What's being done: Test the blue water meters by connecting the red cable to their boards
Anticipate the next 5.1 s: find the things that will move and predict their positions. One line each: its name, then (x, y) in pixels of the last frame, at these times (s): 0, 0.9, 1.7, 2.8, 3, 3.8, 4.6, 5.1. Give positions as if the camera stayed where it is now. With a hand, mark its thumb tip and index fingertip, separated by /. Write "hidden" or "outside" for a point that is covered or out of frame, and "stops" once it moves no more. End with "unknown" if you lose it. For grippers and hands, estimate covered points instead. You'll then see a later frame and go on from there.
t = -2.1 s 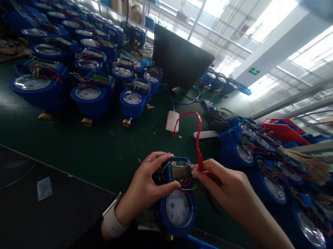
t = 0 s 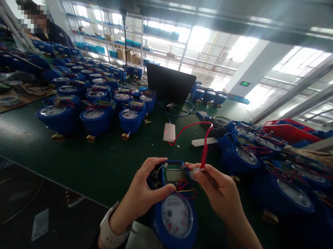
blue water meter: (175, 205) (175, 206) (178, 206) (172, 194) (171, 193) (173, 200) stops
red test cable: (208, 124) (203, 123) (198, 120) (202, 130) (202, 132) (207, 130) (207, 122) (199, 120)
right hand: (194, 171)/(187, 168) (194, 173)/(187, 172) (191, 173)/(187, 173) (188, 169)/(183, 166) (188, 167)/(183, 162) (192, 167)/(187, 156) (198, 176)/(194, 173) (195, 177)/(190, 174)

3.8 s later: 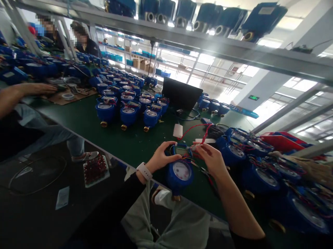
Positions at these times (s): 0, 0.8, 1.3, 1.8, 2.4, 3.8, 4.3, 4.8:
red test cable: (206, 125) (207, 122) (202, 121) (202, 121) (197, 119) (198, 118) (202, 120) (207, 123)
right hand: (195, 146)/(192, 143) (198, 153)/(196, 151) (196, 154)/(194, 152) (196, 155)/(194, 153) (195, 154)/(192, 152) (193, 154)/(191, 149) (195, 153)/(193, 152) (199, 153)/(196, 150)

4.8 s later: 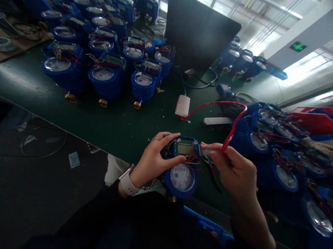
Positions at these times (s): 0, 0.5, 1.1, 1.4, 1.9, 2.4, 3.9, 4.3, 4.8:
red test cable: (238, 104) (233, 101) (230, 100) (224, 96) (226, 96) (232, 102) stops
right hand: (209, 151)/(205, 146) (205, 153)/(201, 149) (203, 151)/(199, 149) (201, 152)/(198, 149) (201, 151)/(198, 150) (204, 151)/(201, 148) stops

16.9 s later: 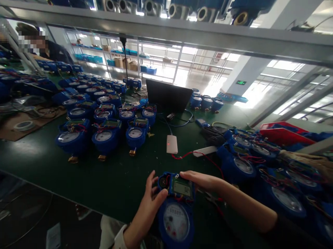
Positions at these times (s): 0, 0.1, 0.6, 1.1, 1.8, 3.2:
red test cable: (205, 155) (205, 155) (205, 155) (205, 155) (205, 155) (210, 159)
blue LCD circuit board module: (182, 187) (182, 188) (184, 188) (190, 183) (189, 182) (168, 172)
left hand: (166, 189)/(154, 175) (172, 187)/(161, 171) (171, 186)/(162, 172) (174, 198)/(176, 177) (170, 191)/(182, 185) (161, 204)/(162, 205)
right hand: (178, 172)/(176, 187) (177, 173)/(175, 186) (191, 203)/(183, 172) (189, 195)/(200, 181) (186, 195)/(198, 177) (222, 211)/(222, 213)

